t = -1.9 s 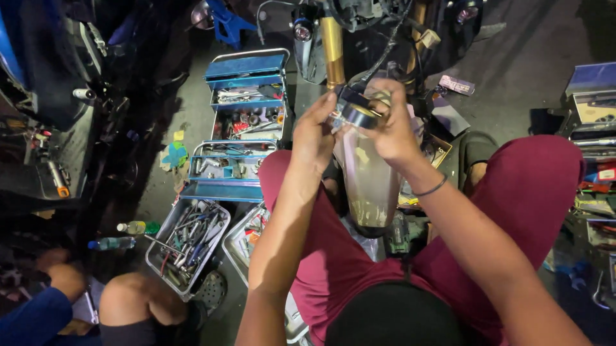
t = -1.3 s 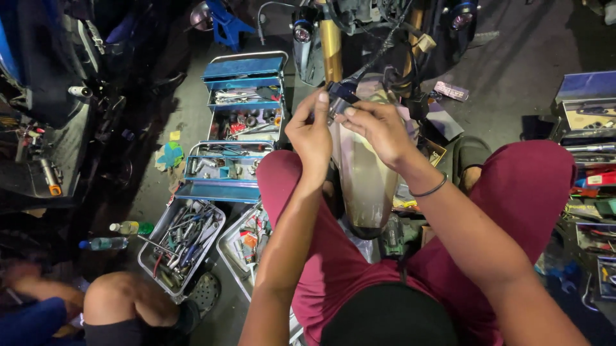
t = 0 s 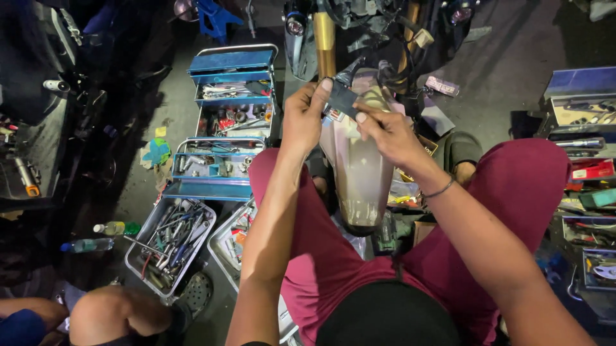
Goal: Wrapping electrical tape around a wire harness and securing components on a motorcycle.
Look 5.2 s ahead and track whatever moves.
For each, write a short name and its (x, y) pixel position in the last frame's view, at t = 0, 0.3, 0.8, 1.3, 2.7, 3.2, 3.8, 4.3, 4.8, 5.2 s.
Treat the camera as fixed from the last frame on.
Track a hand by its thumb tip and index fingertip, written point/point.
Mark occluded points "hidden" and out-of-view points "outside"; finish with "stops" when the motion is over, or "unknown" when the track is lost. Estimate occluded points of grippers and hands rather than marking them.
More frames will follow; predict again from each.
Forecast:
roll of black electrical tape: hidden hidden hidden hidden (304, 78) (320, 97) (322, 90) (315, 103) (318, 107) (324, 107)
black wired module with metal bracket: (341, 100) (335, 95) (326, 91) (330, 89) (332, 63) (318, 63) (312, 72) (314, 74) (314, 71) (317, 78)
left hand: (328, 81)/(328, 105) (328, 72)/(332, 85) (293, 64)/(318, 83) (321, 79)/(329, 82) (318, 85)/(290, 50) (343, 109)/(315, 76) (332, 110)/(331, 96) (319, 101)/(341, 119) (316, 107)/(343, 128) (313, 110)/(331, 100)
right hand: (355, 116)/(358, 134) (341, 108)/(334, 100) (334, 107)/(328, 101) (335, 93)/(328, 58) (331, 81)/(324, 70) (328, 70)/(315, 65) (323, 68)/(312, 58) (323, 67)/(315, 57) (321, 62)/(315, 56) (324, 71)/(314, 60)

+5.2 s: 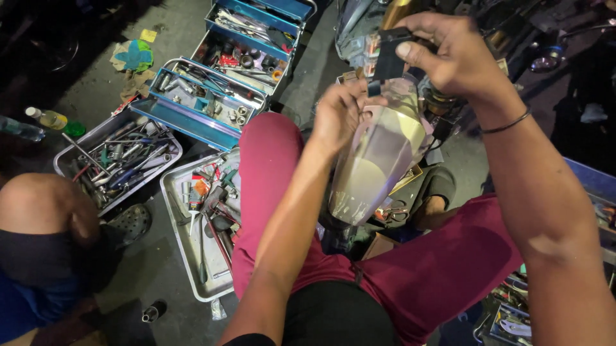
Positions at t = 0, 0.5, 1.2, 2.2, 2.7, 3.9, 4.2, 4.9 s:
roll of black electrical tape: (372, 88) (368, 36) (372, 86) (370, 52) (368, 35) (360, 101) (376, 49) (413, 36)
black wired module with metal bracket: (388, 54) (382, 68) (383, 54) (382, 70) (379, 69) (387, 63) (386, 72) (417, 50)
left hand: (361, 86)/(382, 83) (383, 17)/(382, 32) (386, 101)/(386, 93) (367, 90)/(373, 74) (378, 13)/(374, 28) (382, 100)/(385, 105) (355, 74)/(368, 58) (421, 55)/(406, 62)
right hand: (400, 49)/(394, 32) (394, 65)/(384, 48) (392, 48)/(390, 36) (401, 62)/(394, 47) (393, 64)/(384, 46) (399, 53)/(396, 38) (399, 65)/(395, 48) (399, 51)/(396, 42)

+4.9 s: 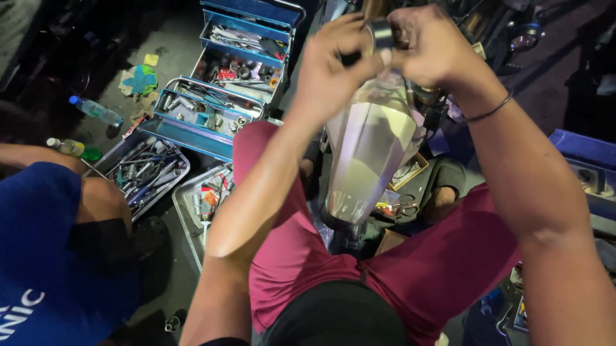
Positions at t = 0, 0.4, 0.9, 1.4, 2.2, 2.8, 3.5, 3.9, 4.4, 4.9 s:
roll of black electrical tape: (378, 37) (371, 92) (369, 89) (369, 68) (370, 19) (365, 74) (362, 81) (358, 61) (352, 33) (352, 26)
black wired module with metal bracket: (393, 48) (353, 54) (356, 48) (358, 64) (357, 58) (353, 43) (356, 46) (357, 64) (355, 69) (354, 68)
left hand: (389, 54)/(377, 62) (381, 106)/(378, 104) (372, 92)/(375, 99) (342, 37)/(351, 59) (384, 10)/(374, 10) (374, 83)/(375, 90) (372, 76)/(377, 80) (348, 53)/(370, 62) (343, 26)/(342, 32) (338, 12)/(346, 23)
right hand: (375, 51)/(372, 42) (376, 53)/(370, 34) (380, 45)/(373, 30) (381, 63)/(373, 49) (372, 51)/(379, 50) (382, 39)/(373, 26) (378, 41)/(373, 29) (380, 58)/(373, 46) (381, 60)/(374, 55) (379, 58)/(372, 51)

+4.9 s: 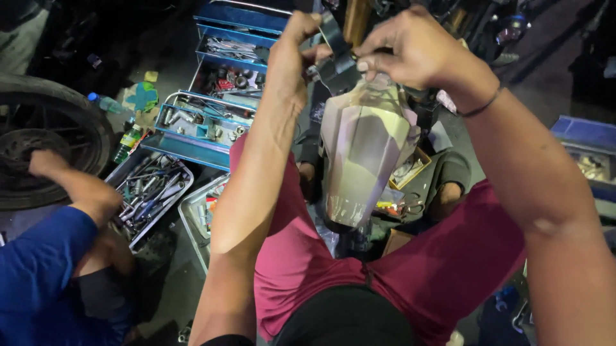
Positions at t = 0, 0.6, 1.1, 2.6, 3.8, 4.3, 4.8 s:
roll of black electrical tape: (331, 34) (339, 41) (339, 48) hidden (400, 134) stops
black wired module with metal bracket: (339, 73) (339, 67) (330, 71) (354, 81) (355, 61) stops
left hand: (315, 21)/(326, 30) (351, 78)/(331, 32) (344, 78)/(336, 43) (376, 98)/(362, 88) (387, 136)/(389, 120) (394, 147)/(390, 142) (394, 145)/(393, 143)
right hand: (363, 61)/(356, 55) (362, 59)/(367, 62) (343, 68)/(359, 94) (369, 101)/(367, 121) (384, 151)/(391, 148) (384, 157)/(391, 159) (388, 157)/(389, 156)

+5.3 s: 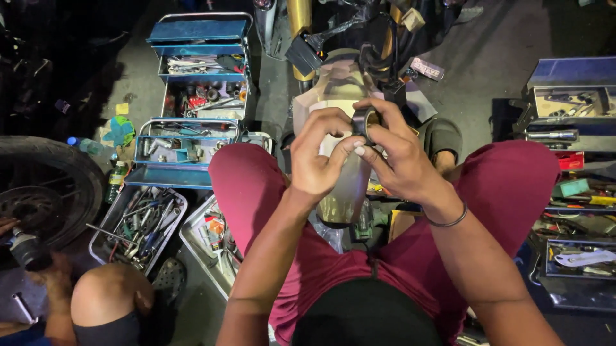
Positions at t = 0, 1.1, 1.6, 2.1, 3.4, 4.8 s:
roll of black electrical tape: (366, 123) (361, 132) (273, 128) (220, 148) (338, 102) hidden
black wired module with metal bracket: (303, 56) (303, 56) (303, 56) (313, 85) (367, 90) (355, 92)
left hand: (360, 135)/(354, 131) (350, 150)/(343, 132) (250, 124)/(254, 130) (216, 133)/(214, 133) (353, 110)/(347, 96) (344, 109)/(341, 92)
right hand: (358, 145)/(358, 143) (355, 155)/(363, 155) (322, 84)/(346, 57) (324, 84)/(321, 81) (337, 52)/(336, 76) (341, 56)/(337, 75)

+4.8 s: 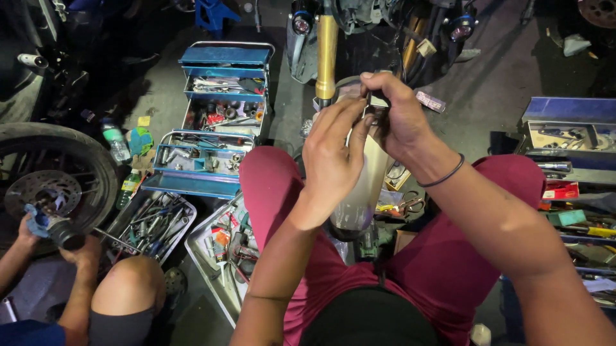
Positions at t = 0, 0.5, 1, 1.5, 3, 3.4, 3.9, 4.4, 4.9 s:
roll of black electrical tape: hidden hidden hidden hidden (366, 118) (368, 118) (363, 118) (352, 111) (353, 101)
black wired module with metal bracket: (374, 108) (379, 112) (379, 118) (380, 108) (390, 123) (388, 118) stops
left hand: (369, 116)/(367, 102) (367, 119)/(368, 106) (366, 123)/(367, 115) (371, 129)/(360, 111) (376, 133)/(373, 88) (372, 129)/(369, 96) (374, 125)/(376, 104) (383, 119)/(376, 93) (386, 120)/(378, 95)
right hand: (366, 77)/(360, 92) (362, 83)/(360, 97) (364, 78)/(351, 97) (359, 111)/(351, 99) (371, 94)/(364, 108) (370, 110)/(362, 107) (370, 113)/(362, 105) (372, 100)/(360, 111) (369, 102)/(364, 114)

